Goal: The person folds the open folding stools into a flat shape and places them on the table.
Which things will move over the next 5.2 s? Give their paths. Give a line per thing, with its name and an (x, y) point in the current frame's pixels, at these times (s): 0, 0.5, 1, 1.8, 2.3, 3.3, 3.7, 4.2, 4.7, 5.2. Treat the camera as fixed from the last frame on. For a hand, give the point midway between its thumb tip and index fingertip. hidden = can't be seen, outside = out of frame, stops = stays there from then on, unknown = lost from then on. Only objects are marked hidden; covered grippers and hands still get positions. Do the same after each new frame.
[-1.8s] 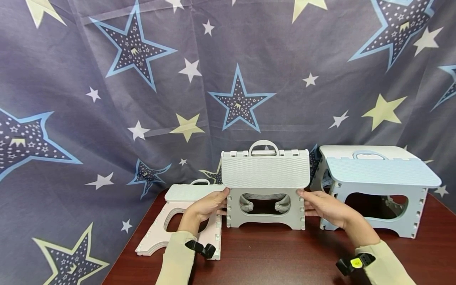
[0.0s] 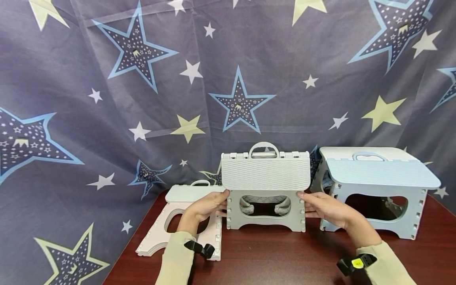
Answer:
left hand: (228, 196) (228, 196) (228, 197) (226, 196) (227, 194) (227, 190) (226, 190) stops
right hand: (291, 196) (290, 196) (290, 199) (289, 198) (289, 195) (290, 190) (290, 189) (289, 189) (290, 189) (292, 185)

